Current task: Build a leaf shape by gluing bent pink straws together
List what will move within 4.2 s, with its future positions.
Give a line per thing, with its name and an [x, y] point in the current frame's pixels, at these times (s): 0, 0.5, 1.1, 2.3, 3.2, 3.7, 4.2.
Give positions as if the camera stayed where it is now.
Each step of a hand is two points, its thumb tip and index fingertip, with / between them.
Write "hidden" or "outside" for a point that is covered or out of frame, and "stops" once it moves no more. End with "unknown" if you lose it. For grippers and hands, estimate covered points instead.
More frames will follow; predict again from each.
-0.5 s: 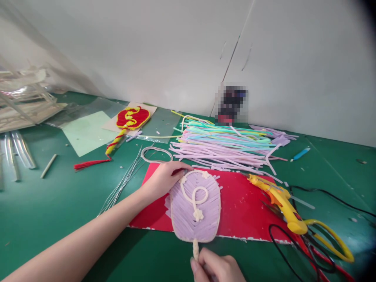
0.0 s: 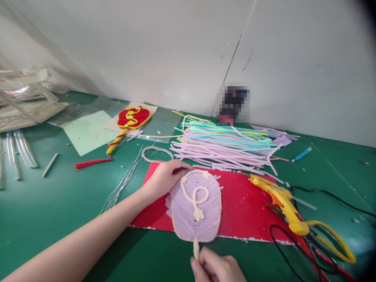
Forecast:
round lilac fan with cream handle: [196, 206] [205, 190] [146, 163] stops
pink straw leaf: [169, 203] [169, 203] [169, 203] [169, 203] [169, 203] [196, 202] [201, 208]
yellow hot glue gun: [283, 201] [283, 201] [285, 200] [339, 207] stops
red and yellow handled scissors: [313, 243] [313, 243] [313, 243] [301, 228] [322, 235] stops
left hand: [184, 172]/[193, 170] [195, 165]/[195, 160] [136, 148]/[134, 135] [174, 178]/[182, 170] [169, 177]/[177, 169] [178, 183]/[185, 173] [185, 183]/[185, 170]

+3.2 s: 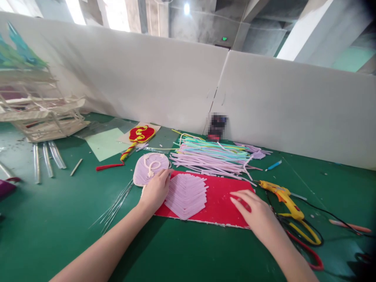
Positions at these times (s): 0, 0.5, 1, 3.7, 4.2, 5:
pink straw leaf: [186, 195] [188, 197] [191, 200] [205, 192] stops
single pink straw: hidden hidden hidden [235, 176] [232, 188] [230, 188]
left hand: [169, 176]/[175, 172] [175, 181]/[181, 175] [181, 180]/[181, 172] unknown
right hand: [235, 199]/[232, 196] [206, 212]/[201, 194] [217, 202]/[218, 184] [244, 188]/[246, 188] [236, 192]/[237, 192] [236, 192]/[235, 192]

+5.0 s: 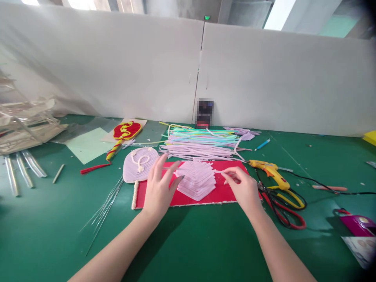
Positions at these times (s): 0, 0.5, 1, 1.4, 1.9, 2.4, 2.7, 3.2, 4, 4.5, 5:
single pink straw: [219, 172] [221, 180] [221, 185] [229, 177] [225, 177] [232, 182] [235, 185] [234, 184] [225, 184] stops
left hand: [179, 176]/[180, 166] [187, 185]/[188, 187] [189, 185]/[193, 181] [178, 178]/[178, 173] [181, 177]/[181, 165] [179, 179]/[176, 164] [179, 180]/[176, 166] [185, 184]/[190, 174] [193, 195]/[196, 194] [192, 192]/[194, 192] [193, 195]/[196, 197]
right hand: [223, 174]/[224, 174] [210, 186]/[207, 184] [204, 187]/[202, 188] [223, 173]/[223, 175] [219, 173]/[219, 173] [218, 176]/[216, 178] [218, 179]/[217, 182] [214, 182]/[209, 182] [203, 194]/[198, 194] [205, 192]/[201, 192] [203, 196]/[199, 198]

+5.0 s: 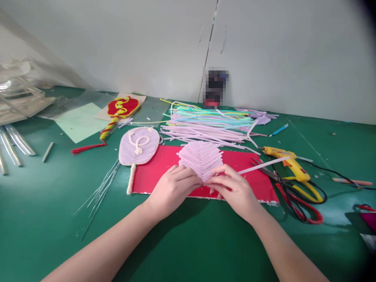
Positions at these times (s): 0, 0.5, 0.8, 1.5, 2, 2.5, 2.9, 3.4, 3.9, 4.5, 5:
single pink straw: [238, 173] [235, 172] [236, 171] [236, 169] [235, 170] [240, 173] [239, 174] [239, 173] [228, 176] [232, 170] [227, 168]
left hand: [200, 184]/[202, 185] [198, 184]/[201, 183] [173, 156]/[180, 154] [199, 183]/[202, 180] [200, 184]/[201, 185] [198, 179]/[198, 182] [200, 181]/[200, 182] [198, 182]/[200, 183] [204, 202]/[204, 206] [199, 184]/[202, 187] [192, 175]/[195, 174]
right hand: [211, 185]/[206, 187] [212, 188]/[208, 193] [210, 183]/[206, 186] [212, 183]/[208, 185] [209, 184]/[206, 185] [210, 179]/[207, 181] [208, 181]/[205, 181] [210, 181]/[204, 180] [209, 200]/[205, 205] [213, 185]/[208, 190] [212, 182]/[208, 184]

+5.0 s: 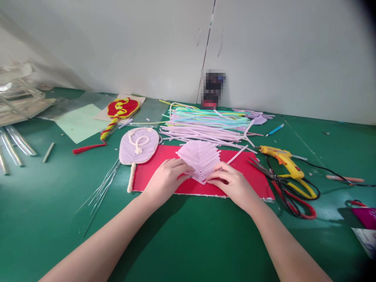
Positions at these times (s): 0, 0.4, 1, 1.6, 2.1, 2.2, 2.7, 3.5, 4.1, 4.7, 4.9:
single pink straw: [224, 166] [224, 166] [224, 166] [224, 166] [223, 166] [223, 166] [223, 167] [227, 169] [227, 168] [216, 173] [216, 173]
left hand: [190, 173]/[193, 173] [180, 166]/[184, 165] [181, 166]/[184, 167] [194, 177]/[194, 178] [200, 181]/[199, 183] [200, 181]/[198, 183] [200, 182]/[200, 184] [198, 179]/[199, 181] [179, 163]/[182, 164] [181, 168]/[183, 171] [182, 168]/[183, 170]
right hand: [209, 180]/[206, 181] [208, 180]/[204, 183] [208, 179]/[205, 181] [208, 180]/[205, 181] [207, 180]/[204, 182] [207, 180]/[205, 182] [206, 181]/[205, 184] [207, 181]/[204, 183] [209, 179]/[206, 181] [219, 171]/[219, 174] [219, 170]/[219, 172]

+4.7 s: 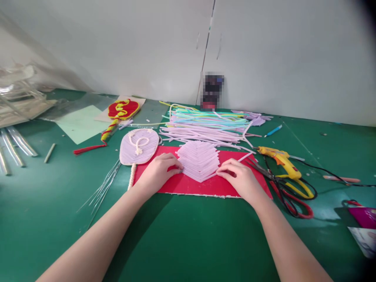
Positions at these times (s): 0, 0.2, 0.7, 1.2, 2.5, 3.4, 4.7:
pink straw leaf: [199, 160] [199, 160] [199, 160] [199, 160] [199, 160] [201, 161] [196, 138]
yellow hot glue gun: [281, 159] [281, 159] [281, 159] [281, 159] hidden [246, 151] [267, 147]
left hand: [181, 168]/[182, 171] [181, 169]/[183, 171] [182, 169]/[183, 170] [178, 163]/[181, 164] [172, 158]/[176, 160] [183, 153]/[179, 154] [194, 141]/[192, 141]
right hand: [218, 172]/[218, 175] [218, 171]/[218, 173] [226, 164]/[224, 164] [261, 158]/[260, 158] unknown

